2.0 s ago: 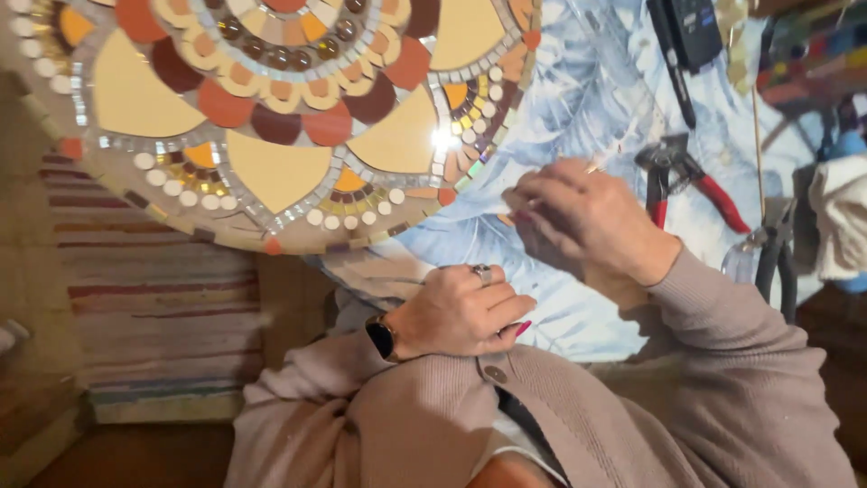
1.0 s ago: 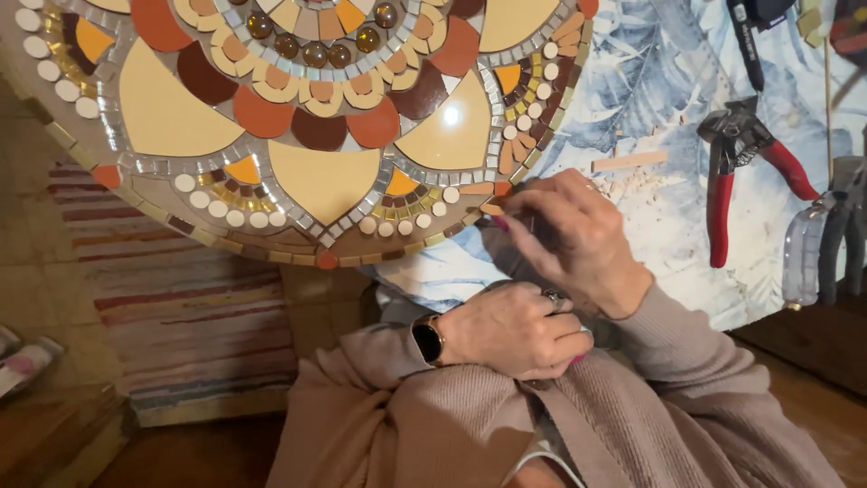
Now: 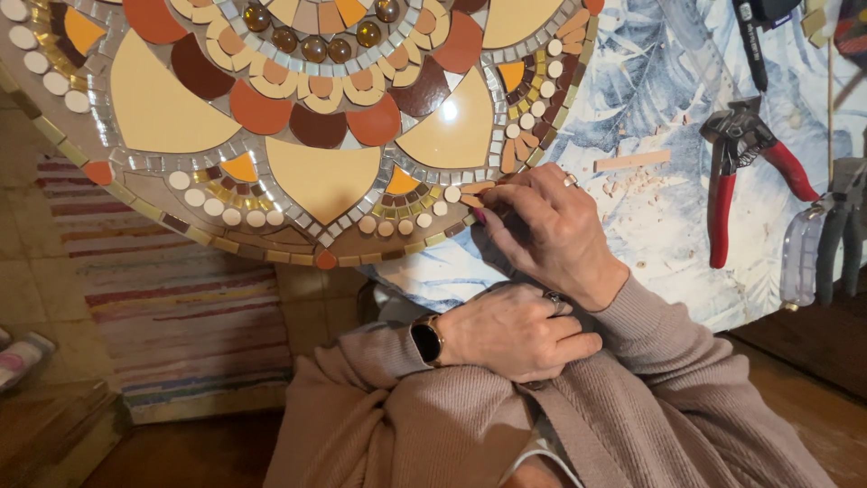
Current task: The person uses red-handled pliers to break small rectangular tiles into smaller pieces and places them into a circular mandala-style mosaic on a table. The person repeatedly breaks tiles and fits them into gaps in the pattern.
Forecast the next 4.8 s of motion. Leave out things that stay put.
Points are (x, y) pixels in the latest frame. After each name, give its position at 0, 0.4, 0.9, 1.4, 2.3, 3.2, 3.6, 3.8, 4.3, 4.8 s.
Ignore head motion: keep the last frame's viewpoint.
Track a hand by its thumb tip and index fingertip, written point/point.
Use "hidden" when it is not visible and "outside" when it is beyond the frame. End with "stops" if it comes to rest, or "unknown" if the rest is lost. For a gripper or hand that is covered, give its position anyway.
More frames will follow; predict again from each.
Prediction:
left hand: (565, 352)/(595, 334) (566, 352)/(595, 336) (566, 353)/(589, 336) (564, 350)/(588, 332) (564, 351)/(584, 338) (565, 350)/(581, 336) (569, 351)/(587, 338) (568, 349)/(585, 335) (562, 344)/(574, 332) (554, 344)/(575, 329)
right hand: (485, 207)/(491, 195) (485, 208)/(490, 196) (481, 209)/(487, 197) (506, 204)/(506, 191) (481, 231)/(467, 211) (502, 222)/(494, 210) (502, 222)/(492, 208) (501, 221)/(493, 209) (503, 225)/(490, 211) (470, 233)/(451, 202)

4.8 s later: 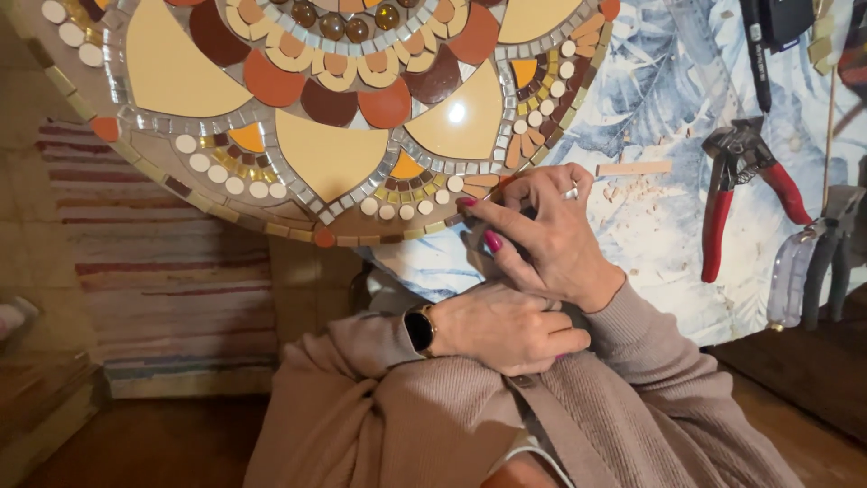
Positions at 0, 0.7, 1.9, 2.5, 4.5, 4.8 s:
left hand: (555, 350)/(576, 337) (557, 349)/(580, 337) (564, 348)/(569, 337) (563, 347)/(569, 338) (605, 327)/(586, 305) (603, 328)/(592, 308)
right hand: (485, 233)/(468, 201) (486, 233)/(471, 201) (509, 221)/(497, 203) (509, 223)/(495, 199) outside (866, 451)/(817, 392)

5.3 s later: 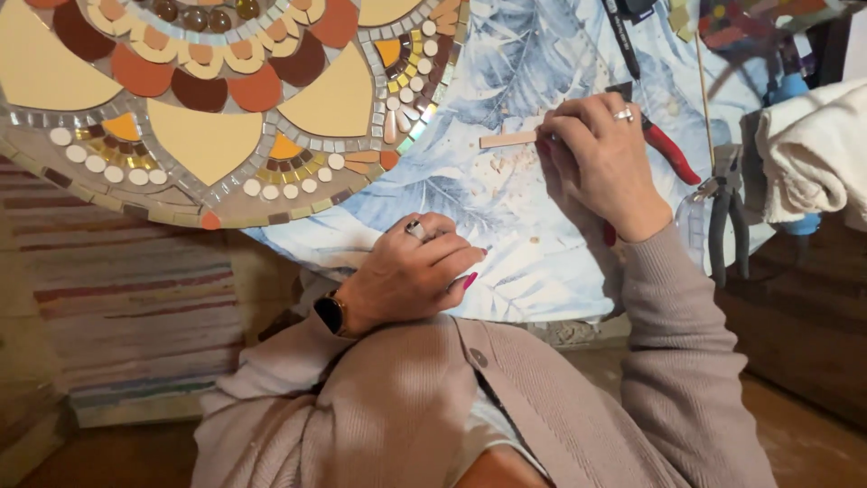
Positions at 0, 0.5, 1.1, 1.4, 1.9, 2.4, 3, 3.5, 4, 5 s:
long tan tile strip: (511, 138) (524, 146) (491, 244) (481, 308) (440, 261) (382, 225) (363, 180) stops
left hand: (472, 271)/(482, 253) (465, 261)/(478, 249) (455, 243)/(466, 235) (475, 283)/(489, 290) (442, 263)/(434, 269) (362, 228)/(355, 244) (296, 180)/(292, 149) (326, 181)/(311, 150) (327, 188)/(311, 152) (340, 209)/(323, 167)
right hand: (550, 142)/(542, 129) (555, 141)/(558, 144) (532, 242)/(535, 251) (519, 275)/(527, 276) (470, 247)/(460, 253) (394, 241)/(405, 272) (370, 188)/(383, 218) (366, 186)/(381, 218) stops

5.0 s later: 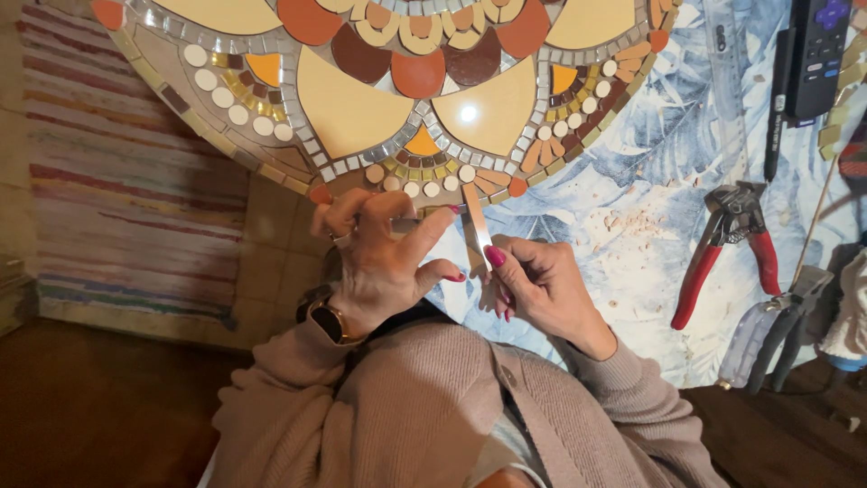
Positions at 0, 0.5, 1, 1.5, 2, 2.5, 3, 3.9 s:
long tan tile strip: (478, 226) (476, 227) (474, 226) (517, 250) (621, 345) (673, 402) (706, 365) (706, 369)
red-handled pliers: (733, 239) (733, 239) (733, 239) (733, 239) (733, 239) (733, 239) (712, 220) (716, 234)
left hand: (466, 273)/(453, 213) (461, 274)/(453, 216) (464, 273)/(457, 216) (513, 278)/(520, 242) (603, 356)/(610, 338) (651, 415)/(670, 398) (658, 369)/(682, 351) (661, 355)/(701, 365)
right hand: (489, 249)/(490, 287) (485, 249)/(487, 287) (486, 251)/(487, 287) (511, 277)/(500, 299) (593, 374)/(571, 392) (632, 428)/(605, 439) (720, 335)/(805, 325) (786, 357)/(810, 313)

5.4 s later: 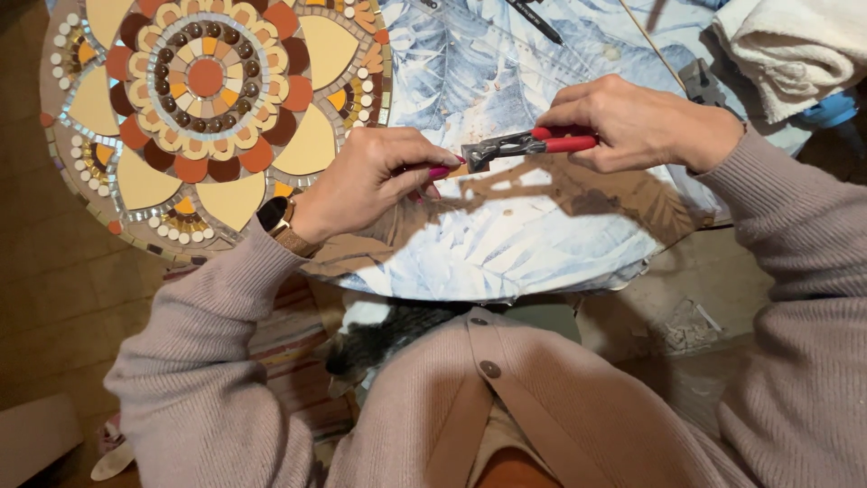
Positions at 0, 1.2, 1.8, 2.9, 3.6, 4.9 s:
long tan tile strip: (458, 171) (459, 143) hidden (439, 50) stops
red-handled pliers: (528, 144) (522, 124) (529, 117) (623, 73) (518, 89) (585, 61)
left hand: (436, 172)/(457, 161) (441, 153)/(442, 140) (440, 116)/(441, 114) (529, 87)/(523, 79) (470, 107)/(470, 121) (452, 116)/(464, 136)
right hand: (588, 150)/(547, 125) (566, 126)/(546, 102) (568, 118)/(562, 102) (610, 133)/(590, 116) (477, 129)/(485, 87) (523, 116)/(508, 103)

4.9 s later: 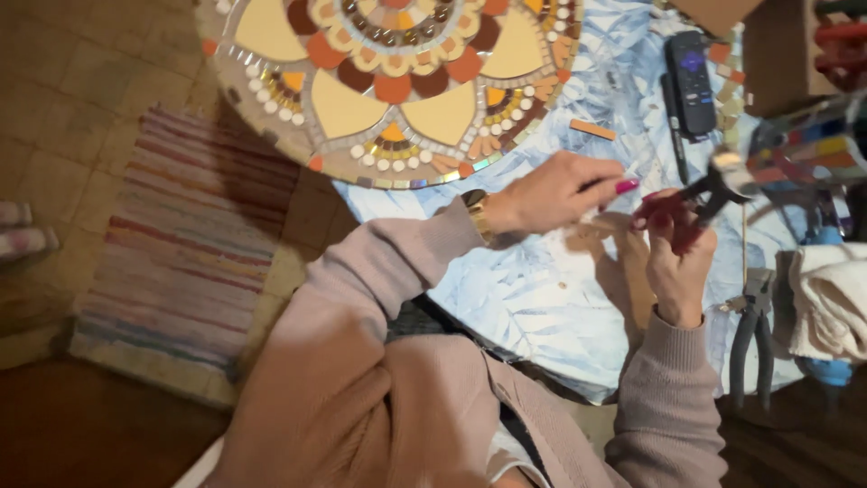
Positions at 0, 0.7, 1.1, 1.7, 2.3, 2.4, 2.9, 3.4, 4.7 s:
red-handled pliers: (702, 203) (645, 195) (643, 193) (638, 191) stops
left hand: (623, 187)/(613, 208) (632, 137)/(618, 160) (641, 140)/(614, 164) (638, 147)/(611, 162) (637, 147)/(610, 162) (636, 145)/(610, 163) (637, 148)/(605, 165) stops
right hand: (655, 220)/(651, 202) (645, 226)/(657, 188) (643, 229)/(657, 186) (643, 233)/(655, 188) (644, 230)/(651, 192) (646, 223)/(653, 194) (646, 226)/(661, 185) (645, 233)/(652, 189) (642, 238)/(650, 188)

